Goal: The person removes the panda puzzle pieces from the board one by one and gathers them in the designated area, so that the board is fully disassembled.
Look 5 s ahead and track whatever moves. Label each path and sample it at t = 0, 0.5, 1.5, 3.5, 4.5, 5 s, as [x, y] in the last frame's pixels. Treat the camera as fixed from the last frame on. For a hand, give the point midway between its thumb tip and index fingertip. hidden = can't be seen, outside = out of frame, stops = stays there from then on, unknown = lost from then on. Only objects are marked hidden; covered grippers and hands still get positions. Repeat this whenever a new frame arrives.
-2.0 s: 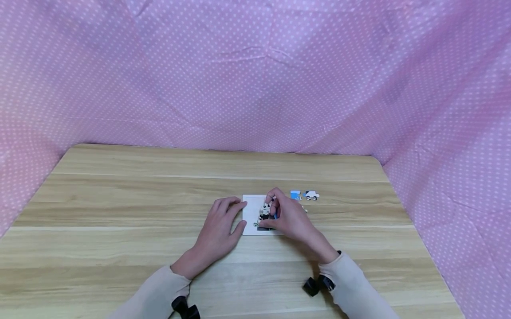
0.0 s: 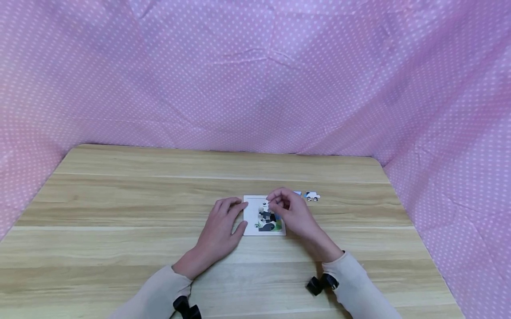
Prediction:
black and white panda body puzzle piece: [266, 209] [275, 202] [299, 205] [314, 211] stops
right hand: [267, 205] [277, 198] [301, 198] [318, 205] stops

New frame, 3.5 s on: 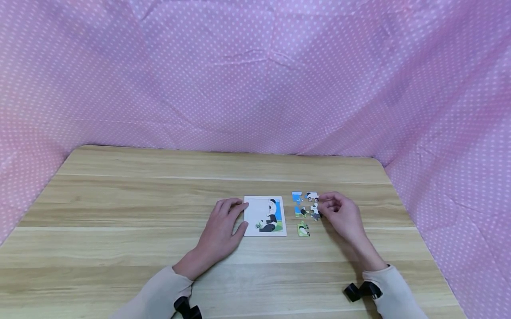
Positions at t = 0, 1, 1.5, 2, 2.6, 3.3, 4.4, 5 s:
right hand: [319, 205] [318, 204] [319, 205] [319, 204] [317, 204] [300, 210] [267, 224] [265, 226]

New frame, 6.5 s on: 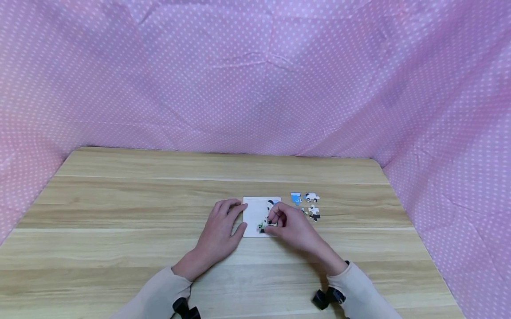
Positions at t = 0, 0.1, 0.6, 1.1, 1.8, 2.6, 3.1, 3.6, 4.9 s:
black and green panda puzzle piece: [263, 227] [263, 226] [264, 227] [263, 226] [265, 224] [282, 226] [301, 228] [314, 232] [319, 233]
right hand: [266, 228] [266, 228] [267, 227] [267, 226] [268, 222] [289, 223] [305, 226] [320, 230] [323, 231]

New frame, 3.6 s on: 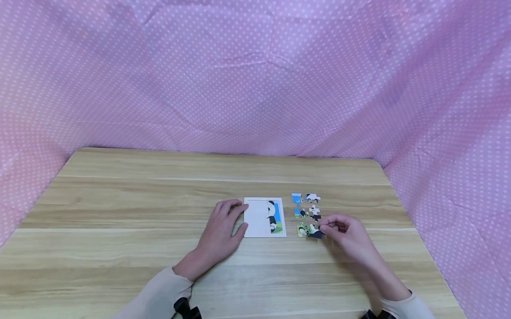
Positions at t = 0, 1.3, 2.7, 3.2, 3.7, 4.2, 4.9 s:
right hand: [320, 230] [324, 231] [323, 228] [321, 223] [306, 218] [287, 213] [273, 209]

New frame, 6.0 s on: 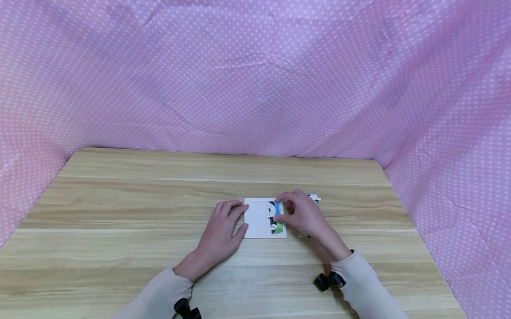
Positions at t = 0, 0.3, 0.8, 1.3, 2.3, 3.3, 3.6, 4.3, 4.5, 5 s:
blue and white panda ear puzzle piece: [274, 208] [274, 210] [274, 210] [274, 209] [274, 210] [274, 211] [274, 209] [286, 206] [293, 204] [308, 201]
right hand: [273, 213] [273, 215] [273, 214] [272, 214] [271, 213] [273, 207] [274, 205] [289, 203] [295, 201] [312, 196]

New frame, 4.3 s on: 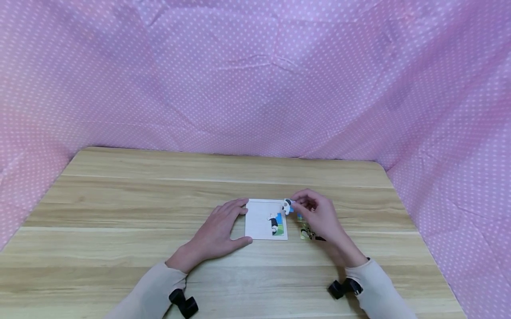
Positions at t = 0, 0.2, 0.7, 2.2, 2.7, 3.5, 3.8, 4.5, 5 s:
blue and white panda ear puzzle piece: [288, 207] [295, 206] [310, 203] [331, 201] [330, 201] [330, 201] [330, 201] [329, 202] hidden
right hand: [291, 205] [298, 202] [315, 198] [335, 195] [333, 197] [334, 197] [334, 197] [333, 193] [320, 195]

